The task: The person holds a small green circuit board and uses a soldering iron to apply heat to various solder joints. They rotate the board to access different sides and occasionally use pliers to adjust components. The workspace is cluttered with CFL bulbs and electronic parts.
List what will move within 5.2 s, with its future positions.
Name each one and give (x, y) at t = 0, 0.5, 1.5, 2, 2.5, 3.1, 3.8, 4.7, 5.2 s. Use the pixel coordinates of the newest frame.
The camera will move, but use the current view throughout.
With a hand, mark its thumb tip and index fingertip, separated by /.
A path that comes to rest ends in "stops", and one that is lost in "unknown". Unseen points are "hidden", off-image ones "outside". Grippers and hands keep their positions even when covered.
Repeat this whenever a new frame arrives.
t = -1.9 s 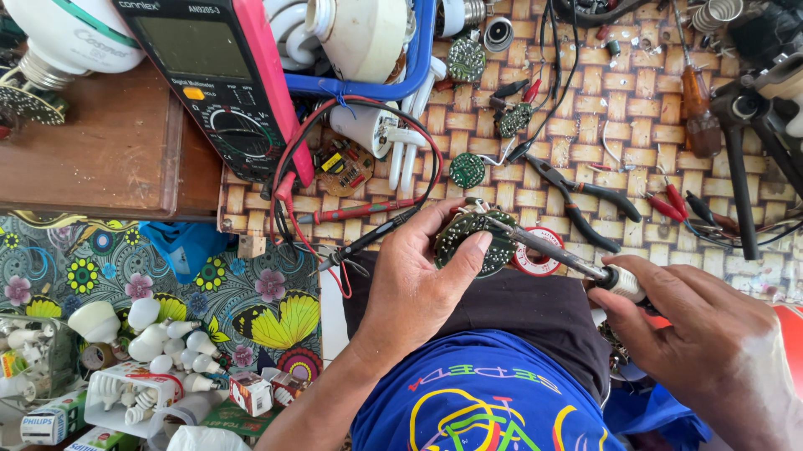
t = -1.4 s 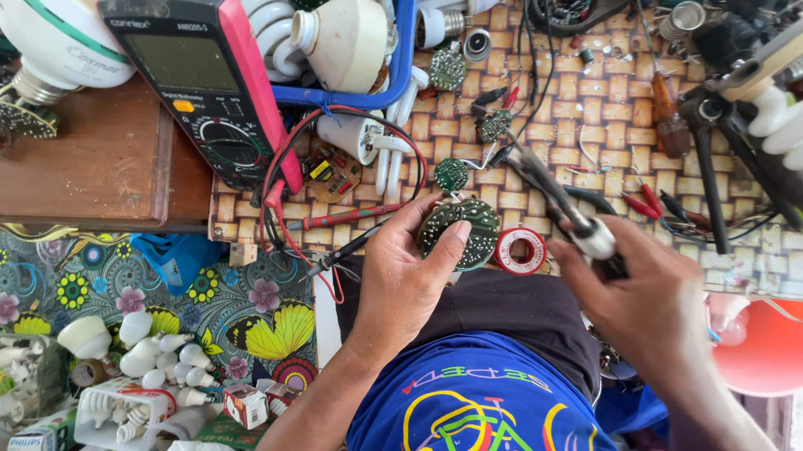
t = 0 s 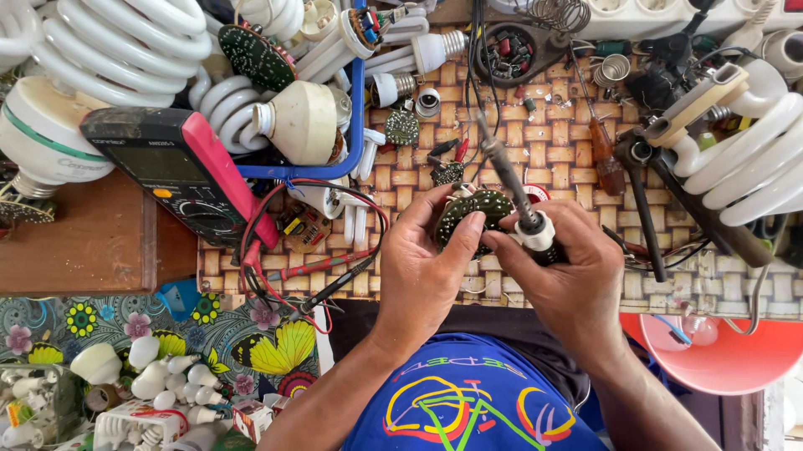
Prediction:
round green circuit board with components: (474, 219) (474, 220) (461, 222) (461, 208) (453, 185) (461, 203) (452, 198) (465, 207) (475, 209)
soldering iron: (528, 215) (535, 223) (570, 260) (581, 248) (593, 230) (511, 205) (500, 202) (515, 202) (529, 202)
left hand: (478, 216)/(470, 190) (476, 216)/(469, 189) (467, 219)/(460, 190) (474, 216)/(459, 164) (452, 193)/(445, 144) (460, 206)/(451, 162) (460, 213)/(438, 161) (463, 226)/(443, 204) (481, 232)/(461, 220)
right hand: (487, 238)/(510, 227) (508, 255)/(523, 228) (572, 269)/(579, 240) (581, 260)/(587, 230) (577, 251)/(590, 217) (495, 223)/(510, 217) (462, 241)/(491, 210) (486, 226)/(499, 205) (487, 223)/(490, 199)

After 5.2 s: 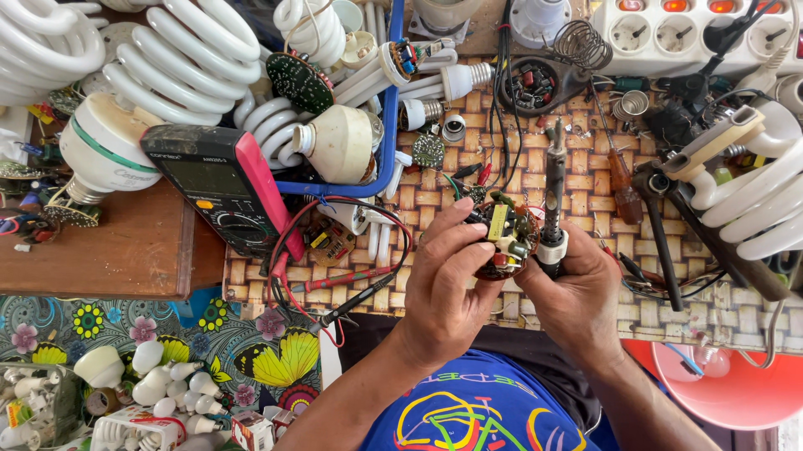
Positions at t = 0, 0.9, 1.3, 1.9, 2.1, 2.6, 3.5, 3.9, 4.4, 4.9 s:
round green circuit board with components: (501, 234) (485, 228) (479, 231) (477, 224) (484, 227) (458, 221) (448, 234) (444, 242) (448, 249) (464, 253)
soldering iron: (551, 229) (578, 218) (604, 201) (562, 216) (558, 217) (609, 212) (533, 276) (537, 282) (544, 289) (562, 294)
left hand: (509, 258)/(491, 245) (489, 243)/(460, 209) (472, 236)/(454, 210) (470, 226)/(454, 199) (480, 230)/(472, 199) (456, 228)/(454, 199) (443, 244)/(443, 205) (411, 236)/(432, 197) (420, 236)/(440, 208) (427, 243)/(455, 222)
right hand: (509, 247)/(513, 225) (543, 244)/(540, 230) (572, 226)/(565, 215) (536, 243)/(533, 229) (526, 242)/(530, 229) (615, 239)/(600, 210) (547, 301)/(549, 264) (549, 303)/(548, 270) (557, 309)/(552, 278) (570, 315)/(568, 279)

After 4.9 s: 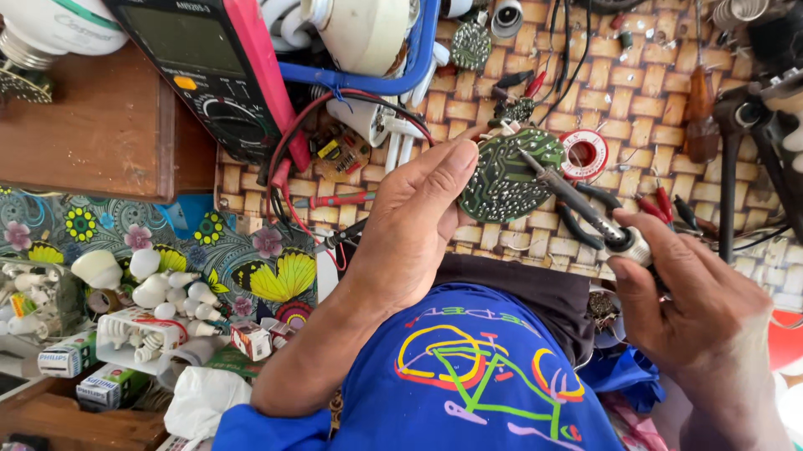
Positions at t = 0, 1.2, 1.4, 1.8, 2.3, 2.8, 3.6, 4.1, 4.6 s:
round green circuit board with components: (509, 174) (510, 193) (511, 194) (512, 192) (505, 192) (500, 183) (501, 188) (507, 192) (510, 194)
soldering iron: (614, 234) (621, 257) (622, 253) (621, 249) (616, 250) (623, 247) (604, 243) (612, 249) (611, 250)
left hand: (467, 156)/(501, 135) (474, 174)/(501, 149) (476, 176)/(502, 153) (472, 176)/(496, 149) (464, 176)/(493, 152) (461, 168)/(491, 145) (464, 172)/(487, 146) (472, 177)/(494, 151) (473, 180)/(493, 152)
right hand: (621, 258)/(623, 217) (632, 275)/(637, 236) (631, 274)/(634, 238) (621, 264)/(647, 227) (615, 263)/(634, 228) (623, 264)/(636, 227) (611, 259)/(618, 224) (617, 267)/(621, 231) (616, 268)/(620, 231)

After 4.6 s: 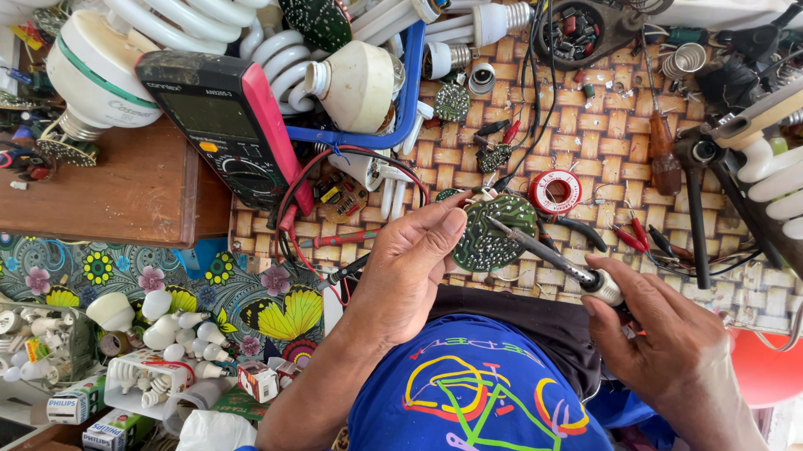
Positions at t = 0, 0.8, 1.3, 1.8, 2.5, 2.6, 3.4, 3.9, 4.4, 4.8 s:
round green circuit board with components: (493, 231) (494, 240) (495, 244) (498, 243) (520, 239) (534, 246) (564, 295) (567, 290) (553, 295) (548, 295)
soldering iron: (590, 278) (592, 286) (597, 289) (602, 289) (615, 243) (605, 231) (667, 264) (655, 248) (652, 270) (648, 277)
left hand: (459, 220)/(477, 193) (469, 224)/(489, 200) (472, 220)/(492, 204) (474, 221)/(496, 208) (492, 227)/(509, 196) (503, 239)/(519, 202) (571, 386)/(576, 262) (524, 270)/(526, 241) (565, 348)/(560, 273) (570, 357)/(565, 269)
right hand: (596, 295)/(596, 260) (598, 300)/(600, 264) (600, 303)/(606, 273) (605, 303)/(610, 273) (581, 280)/(594, 253) (568, 268)/(582, 240) (604, 284)/(605, 268) (603, 281)/(600, 260) (594, 290)/(595, 277) (586, 295)/(596, 276)

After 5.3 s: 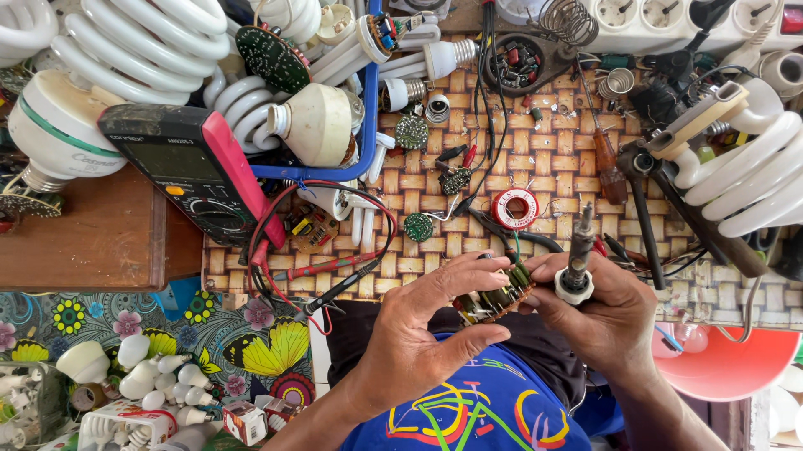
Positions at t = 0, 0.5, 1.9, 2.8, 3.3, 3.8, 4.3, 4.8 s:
round green circuit board with components: (496, 294) (476, 272) (422, 266) (433, 266) stops
soldering iron: (576, 273) (546, 246) (547, 294) (530, 303) (526, 303) (532, 304) stops
left hand: (508, 335)/(502, 281) (451, 274)/(467, 233) (426, 299)/(423, 249) (404, 272)/(430, 226) (400, 260)/(430, 231) (403, 256)/(435, 230) stops
right hand: (530, 296)/(541, 277) (539, 278)/(528, 247) (548, 319)/(554, 279) (533, 317)/(537, 287) (527, 318)/(533, 287) (530, 317)/(542, 286) stops

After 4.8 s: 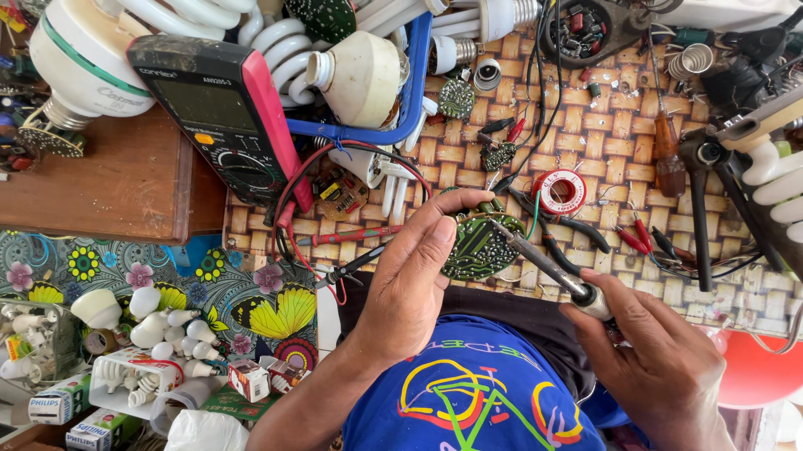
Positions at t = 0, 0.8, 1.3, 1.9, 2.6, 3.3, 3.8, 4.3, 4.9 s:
round green circuit board with components: (482, 244) (487, 247) (482, 250) (479, 253) (484, 258) (479, 261) (481, 254) (482, 261) (492, 267)
soldering iron: (580, 292) (595, 298) (592, 299) (594, 305) (601, 302) (606, 298) (615, 292) (627, 296) (637, 302)
left hand: (450, 223)/(487, 199) (458, 222)/(491, 200) (458, 232)/(492, 205) (466, 235)/(492, 207) (470, 234)/(497, 213) (471, 226)/(498, 220) (479, 216)/(501, 220) (487, 215)/(508, 220) (495, 225)/(519, 229)
right hand: (571, 303)/(592, 277) (590, 315)/(603, 283) (589, 313)/(602, 285) (589, 315)/(604, 290) (598, 308)/(614, 289) (600, 314)/(616, 283) (606, 316)/(626, 277) (616, 313)/(634, 273) (626, 311)/(646, 280)

